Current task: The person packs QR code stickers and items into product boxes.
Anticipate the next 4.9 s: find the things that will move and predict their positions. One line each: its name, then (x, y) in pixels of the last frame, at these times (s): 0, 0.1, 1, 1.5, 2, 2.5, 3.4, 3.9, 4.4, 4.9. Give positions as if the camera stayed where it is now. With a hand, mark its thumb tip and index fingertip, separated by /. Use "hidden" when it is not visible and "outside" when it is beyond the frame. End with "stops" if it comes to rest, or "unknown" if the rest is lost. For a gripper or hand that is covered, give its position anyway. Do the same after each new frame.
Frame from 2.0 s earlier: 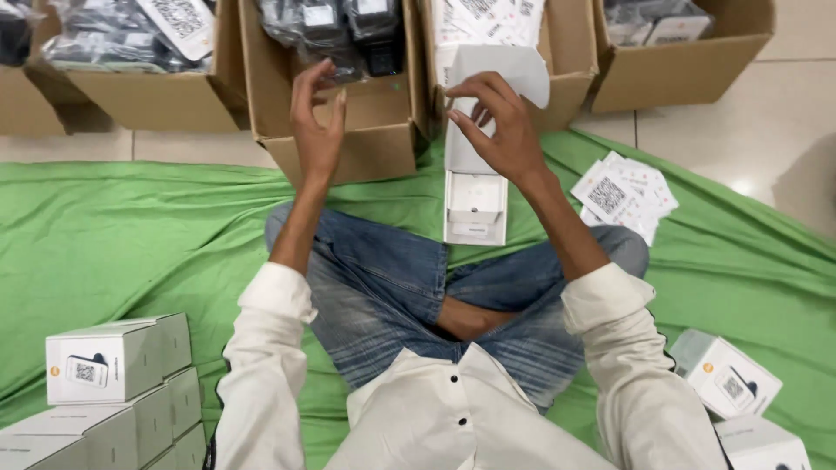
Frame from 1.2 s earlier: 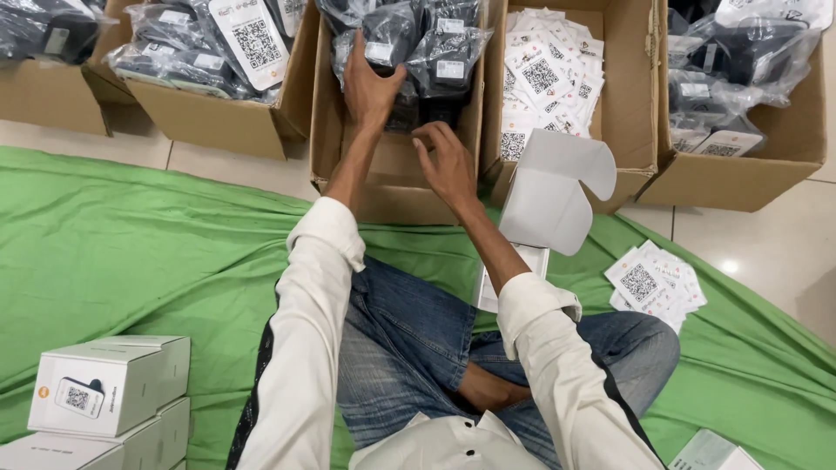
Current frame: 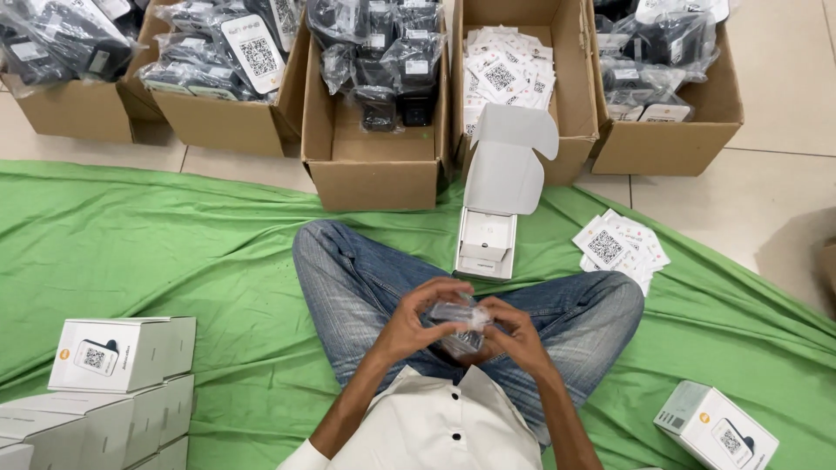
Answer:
QR code speaker device in plastic bag: (458, 326) (466, 326) (468, 327) (480, 315) (504, 249) (505, 222) (502, 209) (499, 209) (505, 212) (519, 211)
white QR code sticker card: (604, 247) (604, 247) (604, 247) (604, 247) (604, 247) (604, 247) (604, 247) (604, 247) (604, 247) (633, 244)
left hand: (462, 325)/(468, 294) (463, 336)/(467, 292) (465, 306)/(459, 286) (469, 318)/(466, 295) (486, 258)/(472, 231) (471, 249)/(481, 209) (480, 245)/(479, 212) (488, 234)/(477, 183) (488, 241)/(478, 191) (600, 271)/(610, 246)
right hand: (482, 332)/(473, 320) (488, 335)/(480, 324) (489, 337)/(487, 303) (485, 304)/(494, 273) (502, 290)/(517, 240) (516, 263)/(518, 219) (510, 247)/(514, 217) (507, 240)/(514, 199) (510, 249)/(514, 204) (652, 275)/(677, 246)

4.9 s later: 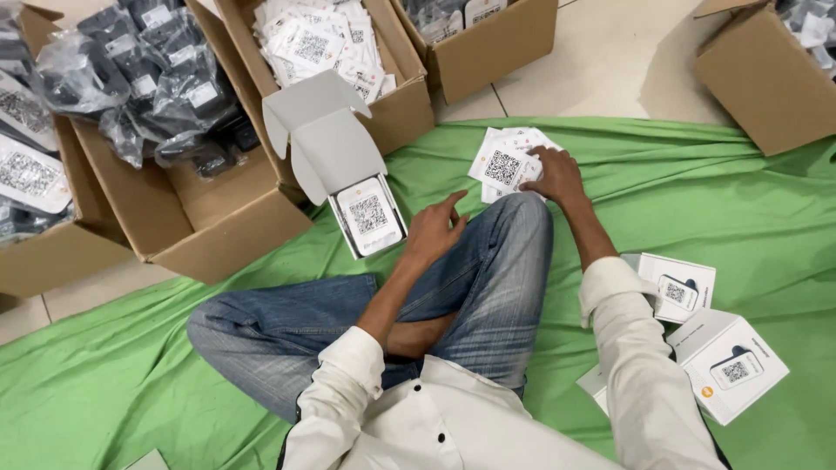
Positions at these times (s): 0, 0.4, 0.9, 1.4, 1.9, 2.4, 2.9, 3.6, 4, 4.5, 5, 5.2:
white product box with hinged lid: (363, 210) (363, 210) (363, 210) (363, 210) (355, 222) (355, 228) (357, 229) (360, 227) (358, 228) (358, 227) (358, 233) (352, 235)
white QR code sticker card: (502, 166) (461, 177) (362, 228) (354, 218) (357, 251) (357, 251) hidden hidden hidden hidden hidden hidden
left hand: (466, 223)/(464, 194) (439, 205)/(435, 195) (340, 239)/(341, 243) (338, 226)/(323, 223) (341, 235)/(302, 193) (335, 244)/(309, 203) (349, 267)/(308, 209) (347, 265)/(313, 211) (350, 261)/(312, 210) (347, 263)/(317, 215) (338, 268)/(334, 232) (326, 287)/(337, 239)
right hand: (525, 191)/(532, 154) (473, 202)/(474, 186) (389, 220)/(390, 221) (369, 211)/(381, 198) (367, 220)/(356, 175) (372, 233)/(354, 190) (375, 243)/(364, 188) (378, 250)/(372, 192) (380, 240)/(370, 196) (377, 239)/(372, 183) (395, 231)/(379, 215) (381, 260)/(360, 242)

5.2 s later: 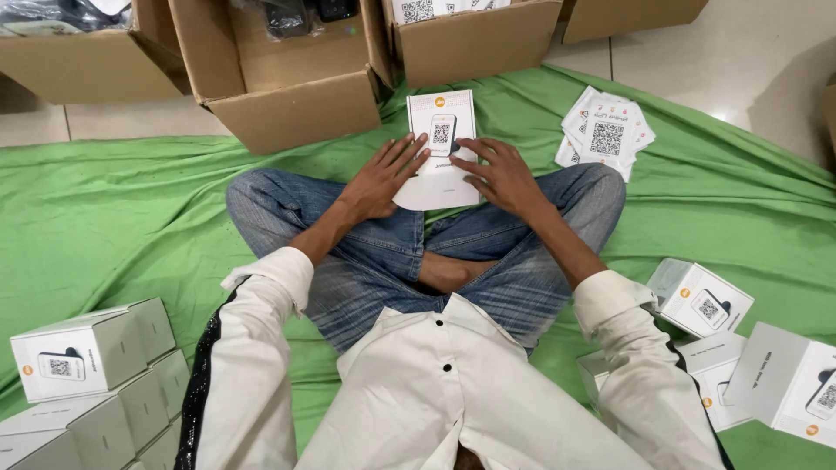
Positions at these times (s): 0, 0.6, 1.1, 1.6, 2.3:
white product box with hinged lid: (440, 149) (439, 146) (439, 146) (445, 132) (442, 156)
left hand: (396, 194)/(428, 147) (431, 205)/(415, 170) (424, 195)/(408, 167) (430, 128)/(408, 114) (427, 201)/(396, 159)
right hand: (466, 183)/(452, 158) (467, 184)/(476, 160) (466, 191)/(478, 154) (457, 133)/(476, 100) (482, 162)/(484, 148)

